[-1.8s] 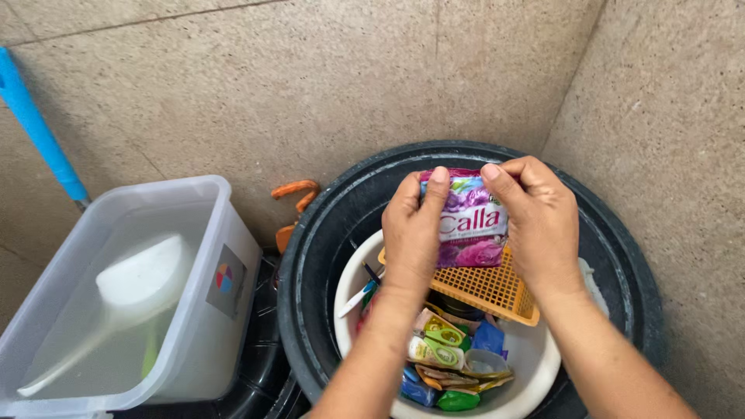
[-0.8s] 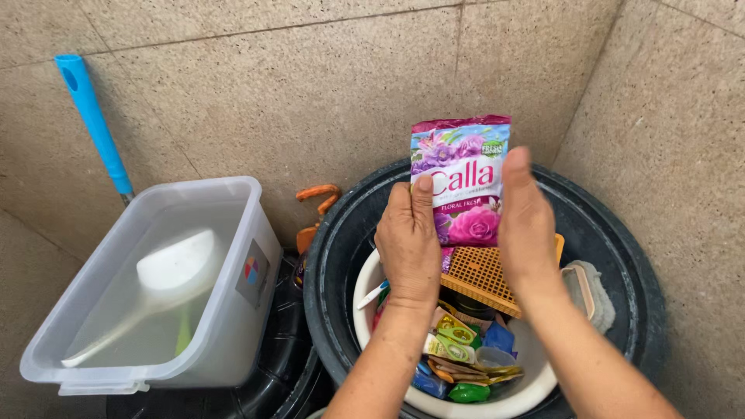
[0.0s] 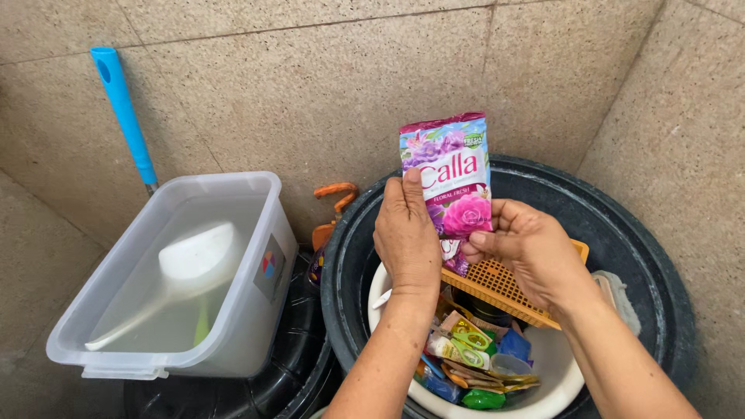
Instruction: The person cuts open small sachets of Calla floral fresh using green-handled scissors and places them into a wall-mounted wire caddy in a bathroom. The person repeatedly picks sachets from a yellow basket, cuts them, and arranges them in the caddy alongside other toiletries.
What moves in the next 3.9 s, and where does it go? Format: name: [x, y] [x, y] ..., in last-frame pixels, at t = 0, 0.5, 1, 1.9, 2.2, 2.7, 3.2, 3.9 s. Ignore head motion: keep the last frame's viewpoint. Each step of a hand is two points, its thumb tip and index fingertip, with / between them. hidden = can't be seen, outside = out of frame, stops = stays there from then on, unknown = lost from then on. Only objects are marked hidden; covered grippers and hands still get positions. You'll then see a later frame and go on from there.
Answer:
pink Calla sachet: [448, 176] [435, 182] [251, 196] outside outside outside outside outside
left hand: [412, 171]/[416, 199] [396, 179]/[411, 203] [293, 243]/[278, 196] outside outside outside outside outside
right hand: [475, 232]/[469, 214] [479, 161]/[467, 190] [342, 156]/[357, 184] outside outside outside outside [24, 98]/[7, 90]

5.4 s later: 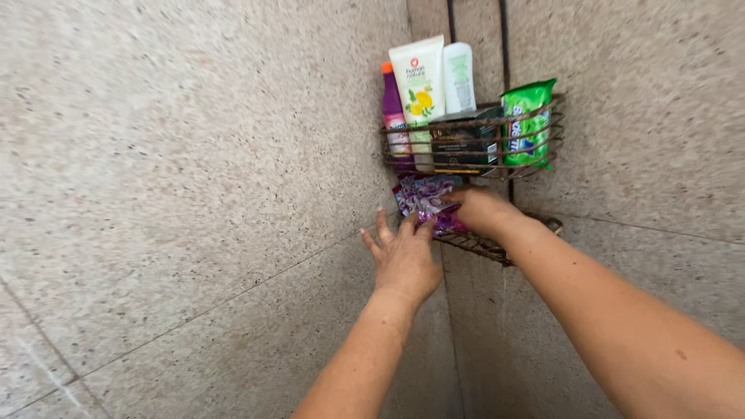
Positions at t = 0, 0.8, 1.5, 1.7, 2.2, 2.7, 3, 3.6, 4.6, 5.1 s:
pink Calla sachet: [433, 205] [409, 220] stops
left hand: [426, 263]/[429, 220] outside/[518, 340] unknown
right hand: [454, 215]/[442, 198] [530, 415]/[552, 327] unknown

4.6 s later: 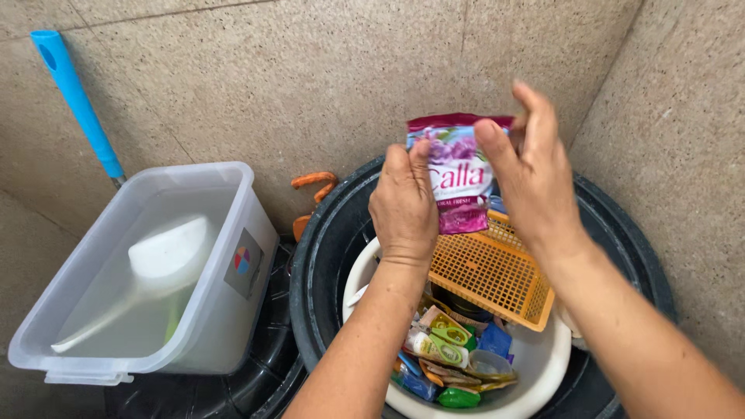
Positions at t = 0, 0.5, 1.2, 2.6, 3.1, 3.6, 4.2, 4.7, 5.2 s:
pink Calla sachet: [456, 173] [435, 156] [469, 174] [79, 324] outside outside outside outside outside
left hand: [423, 147]/[412, 168] [393, 132]/[395, 156] [429, 147]/[425, 170] outside/[74, 239] outside outside outside outside outside
right hand: [479, 132]/[516, 91] [463, 200]/[482, 171] [487, 137]/[501, 170] [102, 205]/[121, 207] outside outside outside outside outside

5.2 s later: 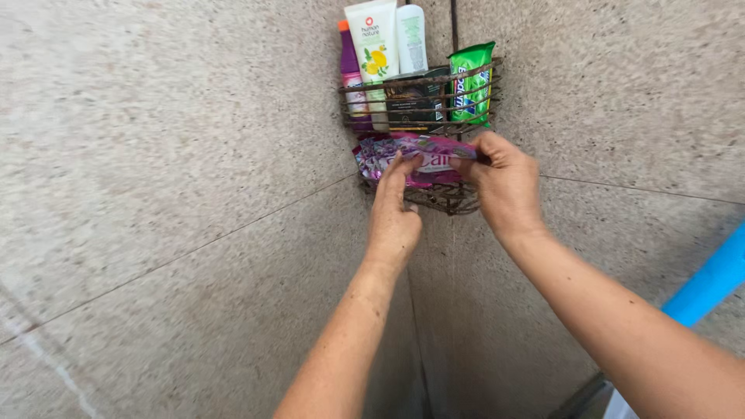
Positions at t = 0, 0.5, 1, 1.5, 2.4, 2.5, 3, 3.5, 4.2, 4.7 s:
pink Calla sachet: [428, 162] [415, 164] [408, 165] [405, 166] [395, 164] [396, 164] [397, 166] [433, 193] [433, 193] hidden
left hand: [412, 213]/[419, 159] [390, 207]/[399, 161] [405, 193]/[397, 167] [415, 180]/[399, 174] [410, 186]/[404, 188] [411, 187]/[406, 189] [426, 204]/[399, 176] [565, 350]/[550, 247] unknown
right hand: [454, 164]/[462, 162] [432, 162]/[435, 154] [424, 164]/[436, 147] [424, 174]/[416, 157] [409, 186]/[396, 164] [409, 184]/[396, 161] [420, 174]/[415, 156] [570, 333]/[547, 238] unknown

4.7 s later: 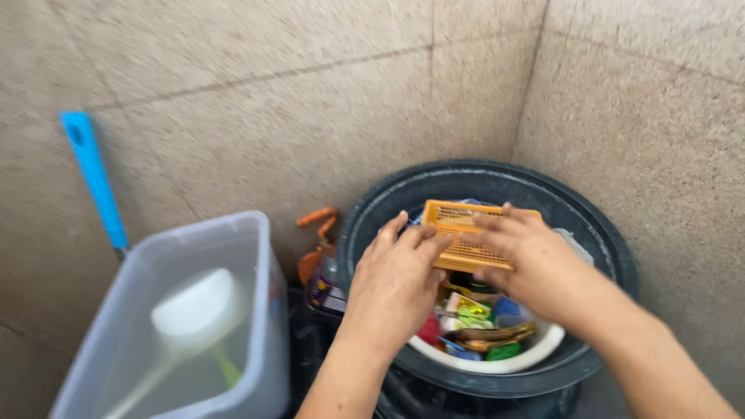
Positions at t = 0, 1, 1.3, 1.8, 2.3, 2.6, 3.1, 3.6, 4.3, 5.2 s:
yellow plastic basket: [475, 233] [475, 233] [483, 229] [492, 196] [500, 186] [488, 202] [493, 186] [489, 199] [500, 209] [500, 209]
crumpled red plastic wrapper: [430, 331] [430, 331] [430, 331] [430, 331] [430, 331] [430, 331] [430, 331] [430, 331] [435, 283] [462, 267]
left hand: [437, 276]/[445, 236] [467, 257]/[479, 239] [449, 258]/[457, 241] [439, 243]/[449, 230] [442, 256]/[450, 244] [437, 264]/[446, 252] [429, 258]/[439, 246] [434, 262]/[442, 250] [433, 296]/[445, 284] [422, 277]/[426, 270]
right hand: [481, 276]/[460, 233] [509, 283]/[489, 241] [497, 275]/[492, 256] [504, 227]/[504, 219] [505, 223]/[505, 219] [492, 237]/[495, 235] [493, 222]/[494, 217] [487, 238]/[489, 234] [480, 280]/[475, 278] [482, 299]/[473, 291]

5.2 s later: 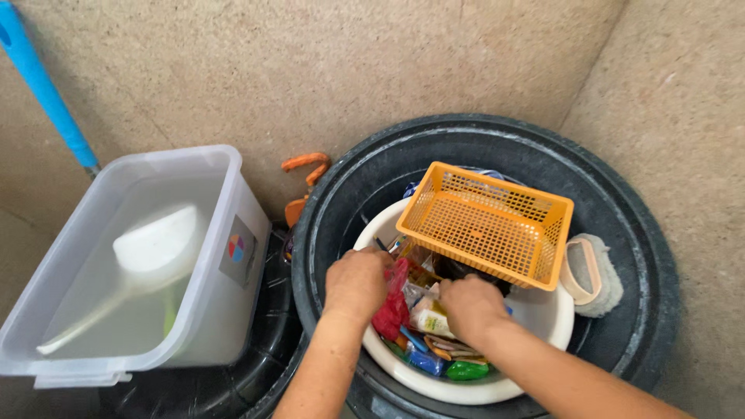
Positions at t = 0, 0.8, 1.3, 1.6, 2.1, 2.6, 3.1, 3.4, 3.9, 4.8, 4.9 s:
green-handled scissors: hidden [511, 206] [516, 205] [509, 208] [502, 211] [491, 212] [494, 215] [483, 213] [472, 218] [465, 230] [471, 232]
gold foil sachet: hidden hidden hidden hidden [460, 267] [467, 313] [470, 287] stops
white and blue toothbrush: [369, 272] [369, 272] [369, 272] [369, 272] [369, 272] [369, 272] [341, 275] [329, 279] [355, 251] [339, 283] [339, 283]
crumpled red plastic wrapper: [392, 303] [417, 290] stops
left hand: [382, 276]/[392, 267] [425, 290]/[437, 288] [409, 287]/[413, 281] [421, 279]/[424, 264] [403, 279]/[406, 274] [422, 291]/[424, 274] [382, 265]/[382, 254] [380, 264]/[374, 268] [399, 256]/[380, 263] [432, 267]/[427, 257] [428, 263]/[427, 259]
right hand: [462, 311]/[455, 298] [505, 236]/[517, 227] [526, 227]/[525, 215] [517, 233]/[517, 219] [515, 230]/[517, 220] [503, 233]/[504, 223] [503, 239]/[504, 230] [494, 238]/[494, 228] [475, 240]/[480, 222] [472, 248]/[471, 230] [474, 251]/[474, 231]

